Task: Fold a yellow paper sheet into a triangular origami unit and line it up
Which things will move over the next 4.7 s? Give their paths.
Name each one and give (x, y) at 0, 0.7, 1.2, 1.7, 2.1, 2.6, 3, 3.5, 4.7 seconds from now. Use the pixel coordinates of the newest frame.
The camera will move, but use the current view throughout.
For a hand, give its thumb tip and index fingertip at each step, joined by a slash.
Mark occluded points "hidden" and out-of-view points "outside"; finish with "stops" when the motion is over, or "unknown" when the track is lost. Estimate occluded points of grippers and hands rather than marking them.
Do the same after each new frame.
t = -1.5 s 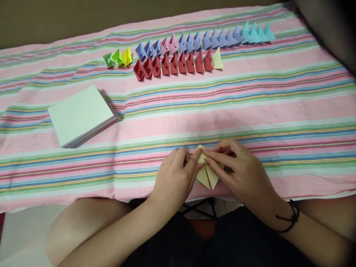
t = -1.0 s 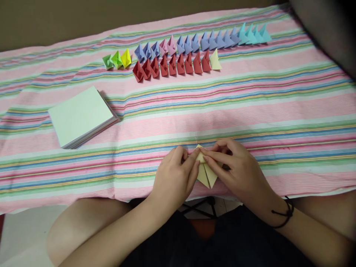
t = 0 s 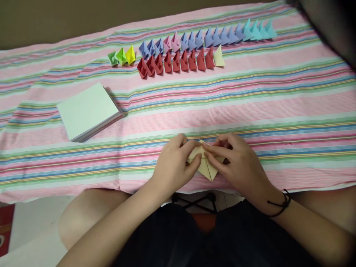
left hand: (200, 154)/(202, 146) (199, 154)/(203, 147) (186, 152)/(206, 149) (192, 155)/(204, 143) (192, 155)/(203, 143) (193, 155)/(203, 142) (203, 160)/(205, 154) (202, 168)/(206, 160) (187, 171)/(185, 169)
right hand: (209, 151)/(203, 145) (211, 152)/(204, 147) (210, 152)/(203, 147) (208, 155)/(203, 146) (215, 154)/(205, 142) (232, 150)/(220, 142) (215, 161)/(210, 159) (220, 168)/(211, 163) (238, 164)/(224, 162)

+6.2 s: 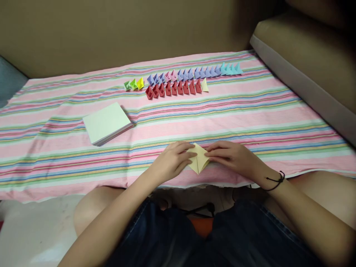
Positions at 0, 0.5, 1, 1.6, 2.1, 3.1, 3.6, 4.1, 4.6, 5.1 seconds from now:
pale yellow folded origami paper: (198, 157) (198, 158) (198, 157) (197, 154) stops
left hand: (192, 162)/(198, 156) (196, 172)/(199, 156) (197, 166)/(199, 161) (198, 157)/(199, 157) (193, 159)/(197, 156) (202, 171)/(202, 156) (202, 170)/(203, 157) (199, 165)/(202, 155) (200, 166)/(201, 155) (198, 162)/(200, 156)
right hand: (212, 156)/(205, 158) (211, 161)/(205, 160) (209, 161)/(203, 162) (207, 158)/(204, 156) (207, 152)/(204, 152) (207, 152)/(197, 146) (207, 153)/(196, 147) (207, 152)/(196, 147) (207, 152)/(197, 147) (205, 154)/(198, 145)

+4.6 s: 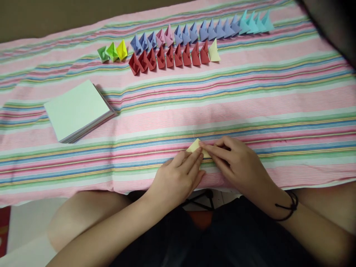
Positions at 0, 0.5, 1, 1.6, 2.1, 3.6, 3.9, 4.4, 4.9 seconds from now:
left hand: (203, 171)/(205, 155) (200, 166)/(203, 157) (201, 164)/(203, 157) (201, 165)/(203, 156) (200, 164)/(203, 156) (195, 162)/(205, 151) (196, 163)/(203, 152) (193, 160)/(203, 154) (195, 155)/(188, 139)
right hand: (212, 153)/(199, 144) (210, 154)/(200, 141) (210, 155)/(208, 132) (222, 153)/(216, 134) (217, 155)/(207, 134) (204, 154)/(204, 152) (213, 153)/(204, 150) (223, 152)/(212, 144) (208, 157)/(206, 154)

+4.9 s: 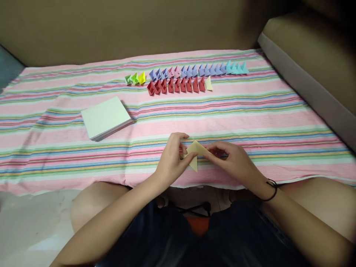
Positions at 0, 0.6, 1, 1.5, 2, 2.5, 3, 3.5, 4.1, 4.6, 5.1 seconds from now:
pale yellow folded origami paper: (196, 150) (194, 142) (198, 153) (198, 156) (198, 153) (198, 152) (195, 150) (193, 151) (192, 152) (194, 151) (197, 152)
left hand: (194, 153)/(189, 140) (201, 150)/(206, 151) (198, 161)/(199, 155) (193, 153)/(196, 140) (190, 158)/(198, 158) (195, 152)/(193, 155) (195, 159)/(196, 157) (196, 171)/(199, 159) (196, 169)/(199, 161) (192, 160)/(196, 154) (192, 154)/(195, 151)
right hand: (204, 153)/(203, 152) (210, 162)/(199, 156) (225, 153)/(205, 148) (213, 159)/(201, 159) (210, 158)/(201, 159) (204, 151)/(200, 150) (203, 151)/(201, 150) (204, 152)/(195, 146) (203, 152)/(195, 147) (203, 151)/(194, 145) (202, 150)/(198, 142)

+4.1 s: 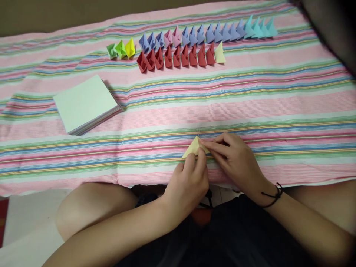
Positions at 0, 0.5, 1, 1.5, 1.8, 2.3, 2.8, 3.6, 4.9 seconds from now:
pale yellow folded origami paper: (195, 148) (199, 146) (202, 147) stops
left hand: (201, 169)/(204, 157) (196, 158)/(200, 149) (196, 151)/(200, 146) (202, 150)/(202, 145) (201, 150)/(201, 144) (201, 150)/(201, 145) (201, 151)/(201, 144) (191, 151)/(201, 150) (193, 154)/(199, 150)
right hand: (209, 148)/(199, 142) (210, 147)/(199, 139) (209, 145)/(203, 135) (210, 145)/(203, 136) (208, 149)/(204, 136) (219, 147)/(210, 132) (214, 150)/(207, 132) (207, 149)/(202, 146) (218, 147)/(203, 145)

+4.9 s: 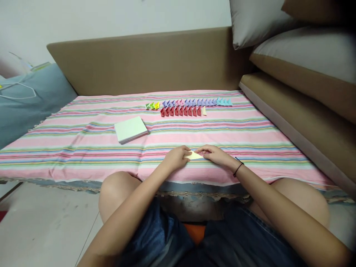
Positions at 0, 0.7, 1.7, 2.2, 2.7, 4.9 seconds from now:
pale yellow folded origami paper: (194, 156) (195, 145) (203, 154) (199, 141) (197, 143) (202, 146)
left hand: (188, 159)/(192, 157) (195, 142)/(195, 144) (196, 149)/(195, 153) (200, 142)/(198, 141) (199, 144)/(196, 137) unknown
right hand: (203, 156)/(194, 154) (201, 141)/(198, 144) (206, 148)/(204, 153) (206, 145)/(203, 143) (203, 149)/(202, 142) (203, 145)/(204, 140)

